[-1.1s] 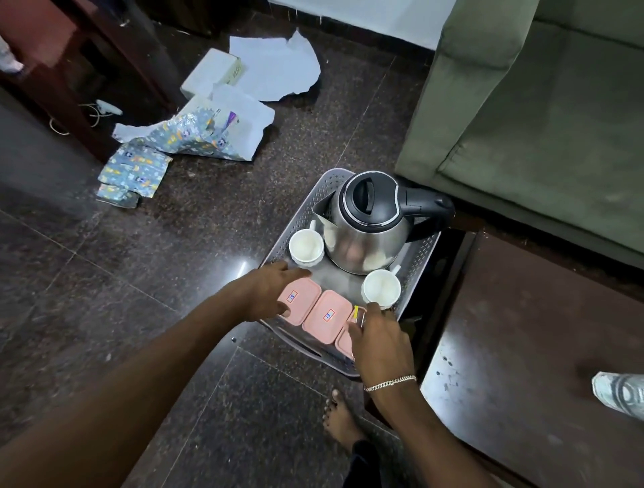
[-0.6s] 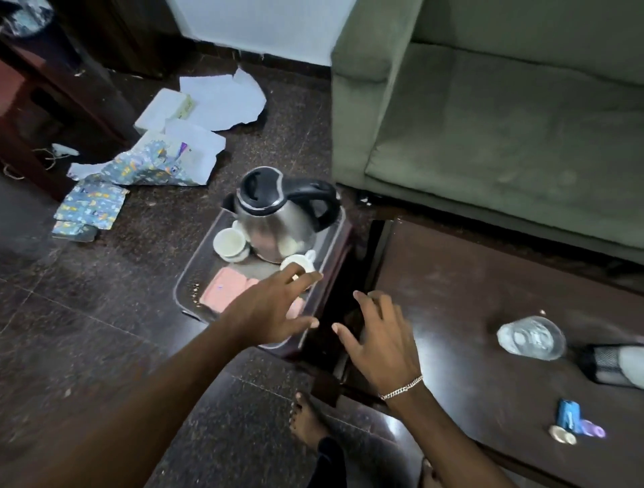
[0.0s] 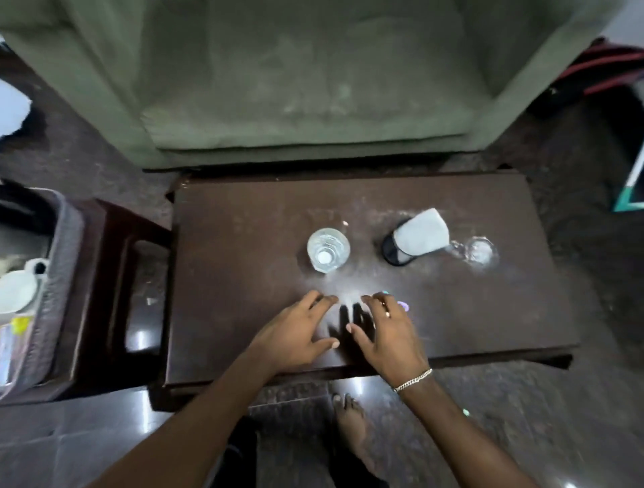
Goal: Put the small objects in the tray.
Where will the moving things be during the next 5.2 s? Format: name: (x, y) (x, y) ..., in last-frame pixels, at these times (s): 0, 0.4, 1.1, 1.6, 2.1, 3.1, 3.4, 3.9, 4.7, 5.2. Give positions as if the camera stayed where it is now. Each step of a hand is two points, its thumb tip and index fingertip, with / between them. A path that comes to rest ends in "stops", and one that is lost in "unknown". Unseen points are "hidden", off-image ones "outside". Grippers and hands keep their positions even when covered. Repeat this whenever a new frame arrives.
small cream-colored bottle: (356, 330) (396, 325) (343, 307) (15, 354) outside outside stops
small purple bottle: (404, 306) (403, 309) (378, 301) (94, 316) outside outside stops
small blue stapler: (388, 307) (388, 307) (388, 307) (388, 307) (388, 307) (388, 307) (388, 307) (388, 307) (306, 303) (94, 311)
left hand: (339, 339)/(338, 294) (392, 336)/(387, 315) (342, 314)/(341, 304) (58, 355)/(50, 344) outside (140, 309)/(126, 262) (301, 312)/(297, 270) (366, 310)/(394, 284) (297, 308)/(301, 295) (76, 328)/(76, 305)
right hand: (353, 327)/(364, 305) (414, 325)/(409, 303) (378, 310)/(378, 298) (94, 325)/(85, 315) outside (155, 311)/(163, 258) (316, 314)/(332, 273) (382, 324)/(402, 315) (315, 316)/(320, 296) (106, 323)/(103, 296)

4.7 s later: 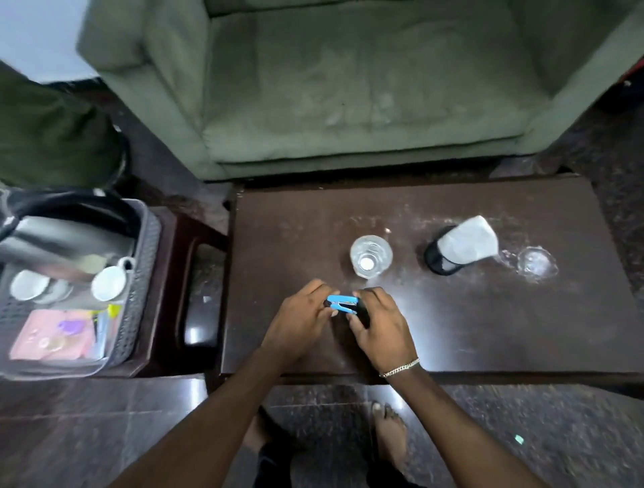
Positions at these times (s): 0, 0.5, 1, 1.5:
small blue stapler: (342, 304) (157, 303) (10, 340) (18, 333)
left hand: (333, 308)/(336, 296) (145, 317)/(146, 297) (14, 353)/(2, 340) (17, 347)/(8, 333)
right hand: (351, 317)/(355, 297) (168, 314)/(166, 290) (17, 331)/(16, 318) (16, 329)/(23, 321)

